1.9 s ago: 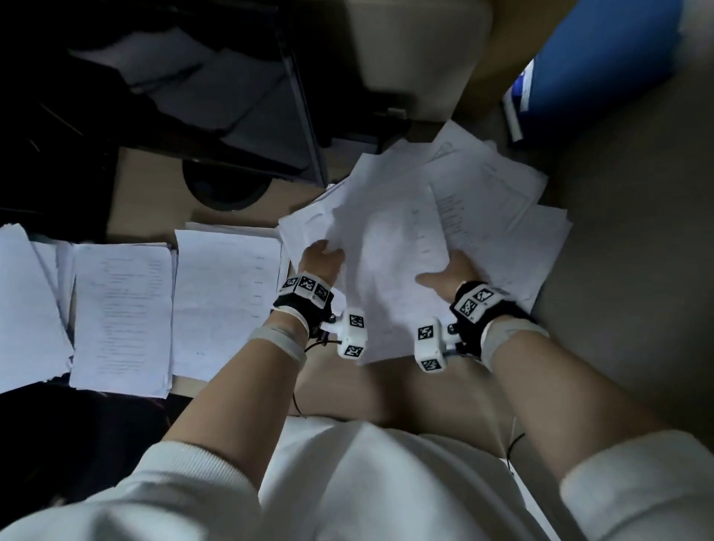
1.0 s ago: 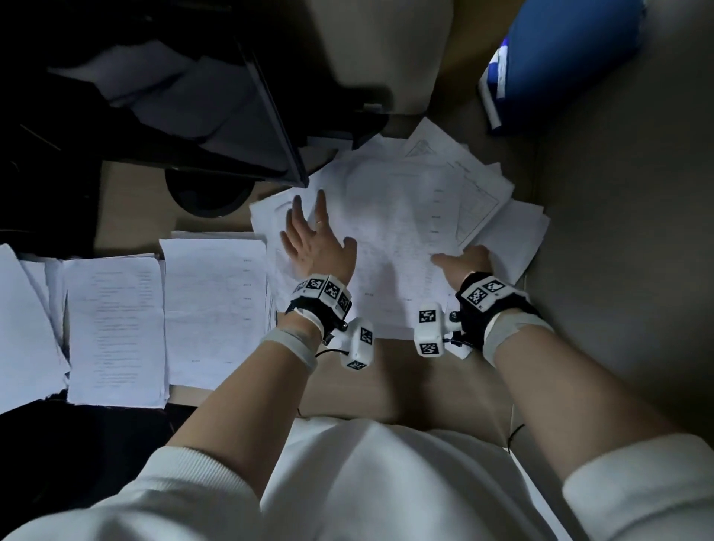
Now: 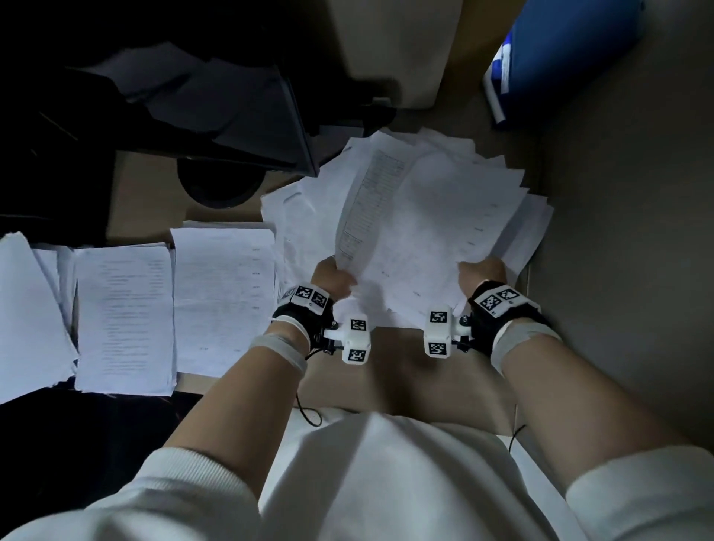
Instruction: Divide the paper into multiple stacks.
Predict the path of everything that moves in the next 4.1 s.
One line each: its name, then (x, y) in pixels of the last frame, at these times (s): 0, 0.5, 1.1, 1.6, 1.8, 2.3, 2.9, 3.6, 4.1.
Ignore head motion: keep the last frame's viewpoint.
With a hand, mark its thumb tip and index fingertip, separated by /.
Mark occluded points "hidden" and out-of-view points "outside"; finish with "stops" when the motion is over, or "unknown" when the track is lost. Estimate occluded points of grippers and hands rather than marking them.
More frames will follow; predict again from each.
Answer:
bundle of white printed papers: (430, 236) (415, 232) (402, 229) (419, 254) (424, 250) (383, 247) (422, 263) (374, 280) (412, 245)
left hand: (356, 280)/(350, 262) (331, 250)/(330, 226) (346, 237)/(338, 253) (369, 264)/(354, 268) (375, 254)/(364, 249) (350, 257)/(318, 244) (394, 268)/(369, 256) (339, 300)/(335, 294) (367, 257)/(362, 256)
right hand: (465, 262)/(476, 268) (452, 245)/(474, 234) (430, 238)/(457, 235) (448, 282)/(455, 284) (474, 273)/(470, 272) (426, 244)/(432, 240) (446, 276)/(464, 276) (413, 289)/(428, 284) (453, 260)/(467, 248)

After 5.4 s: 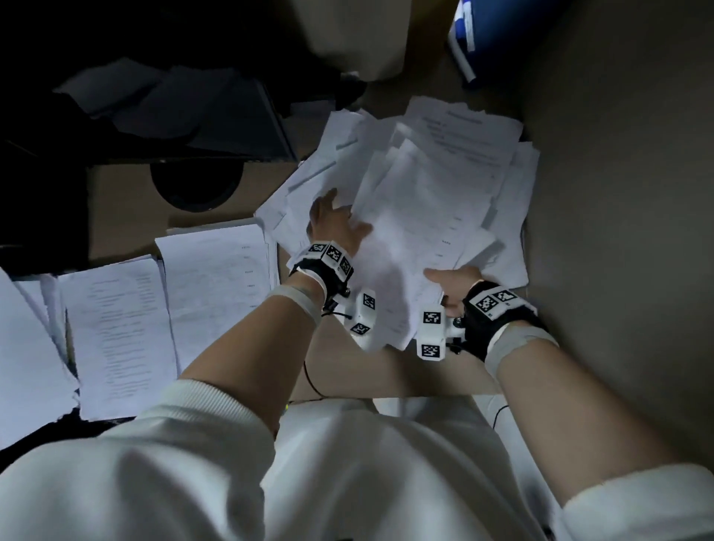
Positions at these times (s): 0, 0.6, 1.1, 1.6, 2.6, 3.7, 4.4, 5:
bundle of white printed papers: (418, 240) (437, 233) (405, 231) (387, 239) (398, 205) (399, 264) (387, 251) (454, 196)
left hand: (368, 225)/(350, 207) (403, 214)/(371, 195) (362, 253)/(353, 254) (358, 250)/(348, 251) (350, 206)/(324, 196) (361, 261)/(351, 272) (354, 276)/(347, 273) (413, 203)/(398, 202)
right hand: (423, 274)/(435, 287) (437, 269)/(443, 283) (444, 247)/(478, 222) (431, 248)/(450, 247) (407, 225)/(430, 243) (448, 259)/(453, 259) (405, 264)/(429, 266) (488, 214)/(496, 219)

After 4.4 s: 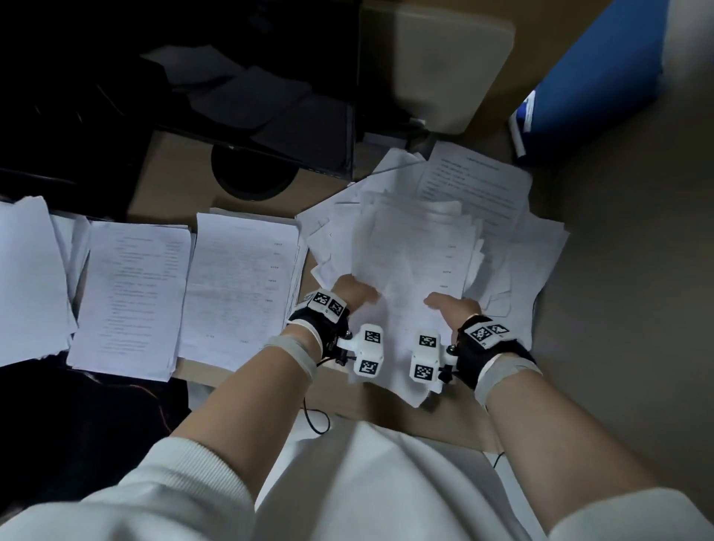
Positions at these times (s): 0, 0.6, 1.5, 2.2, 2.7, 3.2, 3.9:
bundle of white printed papers: (411, 284) (484, 252) (453, 269) (414, 266) (419, 258) (464, 275) (435, 267)
left hand: (375, 299)/(367, 294) (446, 248)/(431, 243) (413, 280)/(398, 279) (391, 273)/(369, 269) (392, 262)/(378, 250) (424, 268)/(410, 255) (397, 266)/(367, 243)
right hand: (425, 301)/(445, 309) (511, 277)/(516, 283) (476, 295)/(505, 286) (443, 277)/(454, 280) (437, 267)/(449, 272) (476, 295)/(493, 297) (468, 299)/(475, 294)

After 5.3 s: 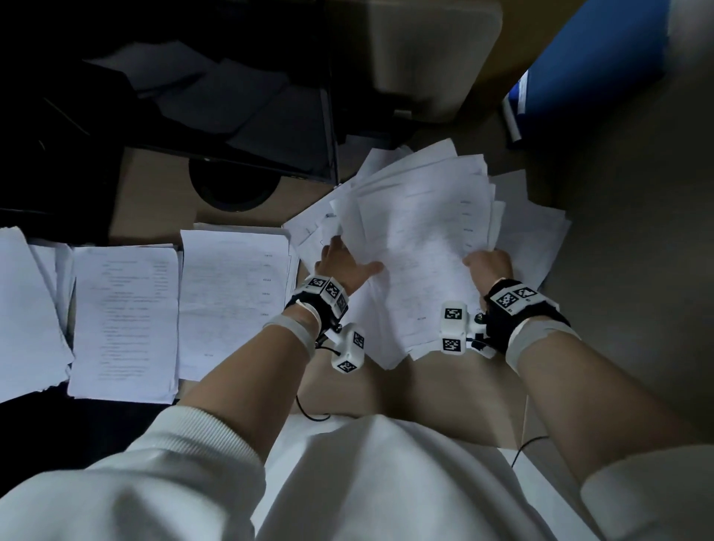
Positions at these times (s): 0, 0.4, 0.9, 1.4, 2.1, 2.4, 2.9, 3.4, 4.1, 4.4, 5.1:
bundle of white printed papers: (422, 254) (414, 280) (405, 308) (375, 322) (436, 327) (419, 302) (433, 303) (397, 320) (409, 292) (416, 284) (455, 272)
left hand: (384, 262)/(349, 242) (363, 280)/(349, 280) (370, 322)/(358, 316) (344, 370)/(330, 345) (377, 318)/(357, 280) (370, 311)/(332, 273) (362, 302)/(347, 291) (363, 310)/(322, 287) (361, 298)/(356, 291) (368, 271)/(352, 254) (396, 253)/(379, 213)
right hand: (471, 262)/(470, 257) (460, 286)/(495, 281) (425, 334)/(439, 342) (401, 344)/(419, 329) (459, 344)/(476, 343) (430, 339)/(441, 348) (475, 325)/(494, 325) (431, 326)/(450, 313) (428, 317)/(438, 312) (419, 293)/(448, 304) (447, 297)/(448, 316)

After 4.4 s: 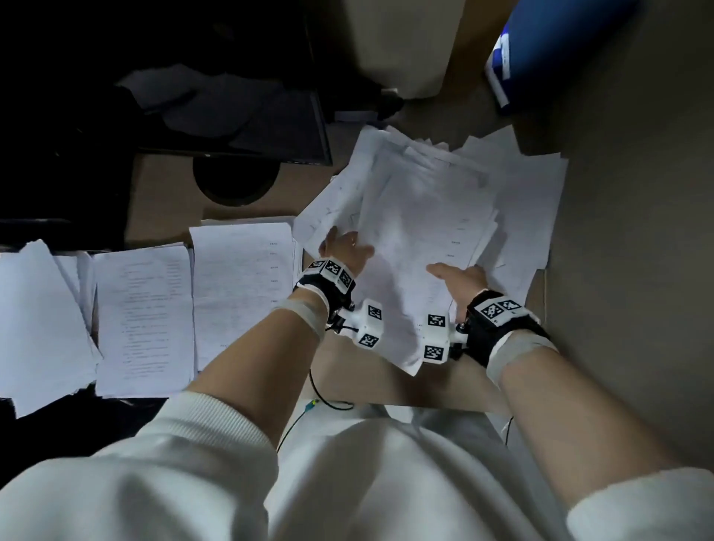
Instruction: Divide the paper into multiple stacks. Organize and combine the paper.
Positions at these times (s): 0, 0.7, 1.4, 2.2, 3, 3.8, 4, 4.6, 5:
bundle of white printed papers: (418, 254) (456, 239) (433, 213) (389, 230) (368, 223) (401, 192) (408, 177) (353, 220) (284, 232)
left hand: (370, 247)/(353, 234) (395, 227)/(376, 191) (388, 233)/(373, 216) (338, 242)/(319, 222) (283, 168)/(268, 176) (354, 192)/(328, 175) (358, 178)/(339, 173) (309, 206)/(308, 214) (250, 259)/(260, 258)
right hand: (421, 260)/(453, 272) (450, 263)/(454, 285) (469, 271)/(473, 260) (429, 249)/(433, 238) (389, 211)/(432, 183) (470, 169)/(470, 165) (478, 166)/(487, 147) (376, 239)/(394, 231) (317, 252)/(326, 243)

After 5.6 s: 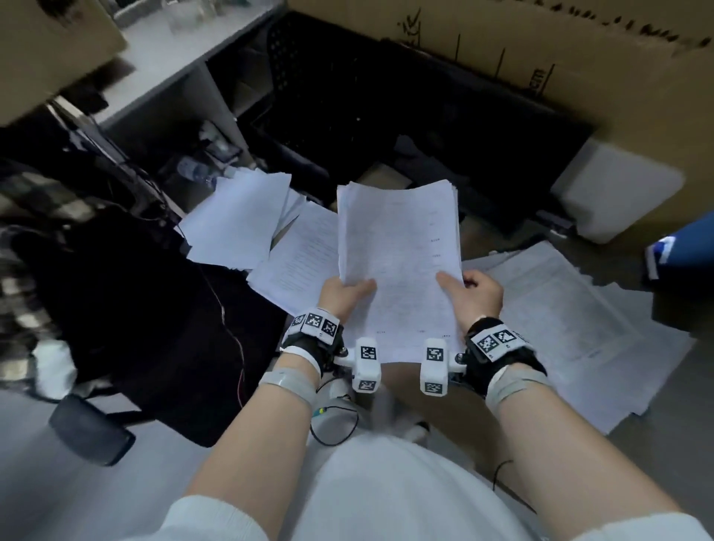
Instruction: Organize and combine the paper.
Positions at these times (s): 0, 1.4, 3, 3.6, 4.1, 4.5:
bundle of white printed papers: (398, 270) (289, 247) (286, 217) (291, 238) (212, 225) (222, 207)
white sheet with faint table: hidden (295, 249) (388, 280) (392, 266) stops
white sheet with text lines: hidden hidden (291, 218) (295, 238) (339, 219) (321, 245)
left hand: (375, 283)/(370, 288) (263, 252)/(263, 265) (265, 229)/(266, 238) (271, 246)/(270, 251) (190, 240)/(197, 246) (196, 221)/(202, 228)
right hand: (439, 275)/(448, 284) (325, 260)/(328, 249) (399, 302)/(417, 307) (342, 252)/(349, 257) (346, 262)/(351, 266) (315, 283)/(327, 288)

